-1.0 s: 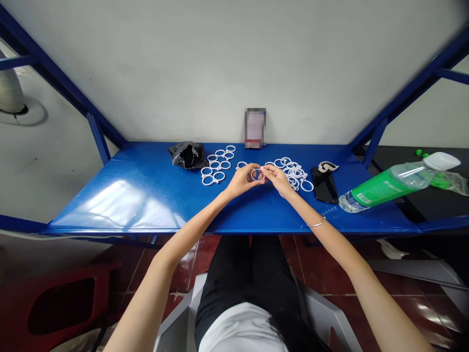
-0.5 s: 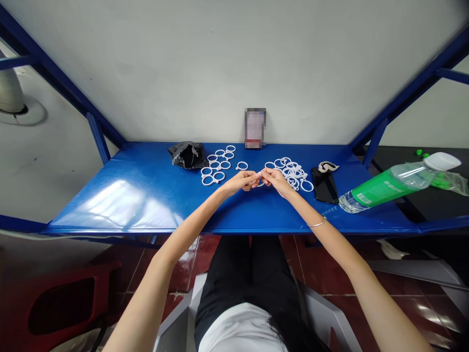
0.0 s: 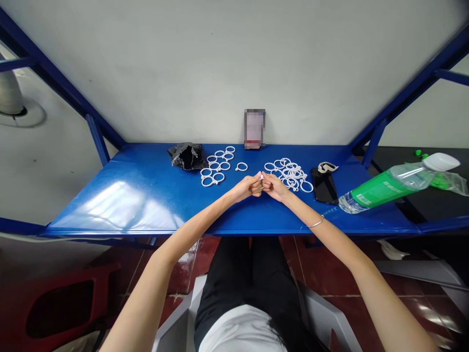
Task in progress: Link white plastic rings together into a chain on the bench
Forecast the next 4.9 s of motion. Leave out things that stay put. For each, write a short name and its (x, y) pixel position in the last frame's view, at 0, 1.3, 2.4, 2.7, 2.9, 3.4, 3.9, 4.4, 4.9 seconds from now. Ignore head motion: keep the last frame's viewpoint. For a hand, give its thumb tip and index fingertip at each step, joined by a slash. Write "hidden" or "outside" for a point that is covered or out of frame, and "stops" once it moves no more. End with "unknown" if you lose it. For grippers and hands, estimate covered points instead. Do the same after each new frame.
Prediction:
white plastic ring: (260, 182) (253, 173) (255, 169) (256, 169) (256, 170) (257, 172) (256, 178) (258, 177) (259, 180)
left hand: (259, 165)/(249, 185) (254, 164)/(255, 169) (260, 175)/(258, 161) (260, 175)/(258, 162) (261, 176)/(258, 164) (262, 178)/(258, 166) (261, 173)/(259, 174) (261, 173)/(256, 176) (263, 171)/(255, 183)
right hand: (261, 171)/(268, 182) (260, 173)/(259, 167) (263, 170)/(262, 165) (263, 170)/(261, 168) (264, 169)/(262, 170) (265, 169)/(264, 173) (261, 172)/(260, 171) (259, 173)/(258, 175) (260, 171)/(262, 181)

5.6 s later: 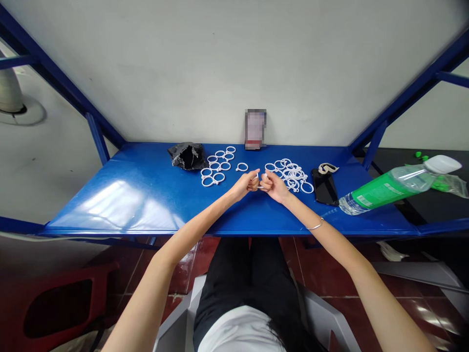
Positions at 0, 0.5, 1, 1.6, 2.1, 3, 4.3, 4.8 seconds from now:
white plastic ring: (260, 182) (261, 171) (254, 170) stops
left hand: (264, 167)/(247, 182) (260, 170)/(260, 170) (254, 164)/(254, 166) (255, 165)/(254, 166) (261, 180)/(260, 165) stops
right hand: (264, 164)/(271, 184) (267, 165)/(266, 174) (260, 174)/(257, 175) (261, 172)/(259, 169) (262, 172)/(259, 170) (263, 172)/(261, 171) (264, 171)/(266, 175) (264, 171)/(267, 176)

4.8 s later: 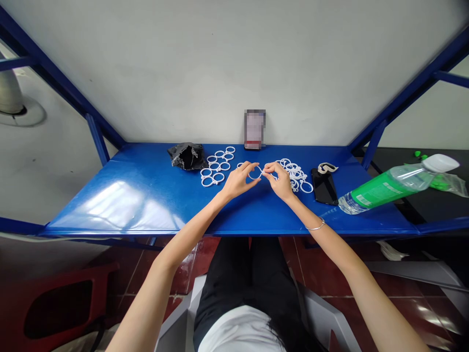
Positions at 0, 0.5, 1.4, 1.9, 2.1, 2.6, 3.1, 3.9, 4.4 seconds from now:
white plastic ring: (255, 172) (255, 172) (255, 172) (257, 174) (257, 173) (258, 172) (259, 173) (265, 170) (264, 171)
right hand: (263, 171)/(266, 175) (263, 171)/(267, 176) (262, 171)/(261, 170) (259, 175)/(259, 171) (257, 178)/(257, 170) (259, 178)/(257, 166) (258, 178)/(255, 166) (261, 173)/(261, 162) (258, 178)/(258, 161)

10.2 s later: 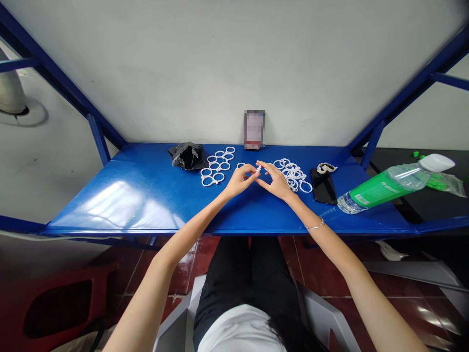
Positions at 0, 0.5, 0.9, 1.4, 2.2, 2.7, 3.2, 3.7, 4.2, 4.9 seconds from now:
left hand: (260, 173)/(259, 175) (257, 173)/(253, 177) (259, 174)/(258, 166) (260, 177)/(259, 163) (258, 178)/(253, 166) (259, 179)/(254, 167) (260, 179)/(254, 168) (259, 178)/(255, 161) (259, 177)/(254, 168) (262, 181)/(258, 172)
right hand: (257, 179)/(255, 162) (261, 174)/(259, 171) (266, 169)/(264, 170) (262, 172)/(260, 172) (262, 172)/(262, 171) (262, 173)/(262, 172) (261, 173)/(261, 173) stops

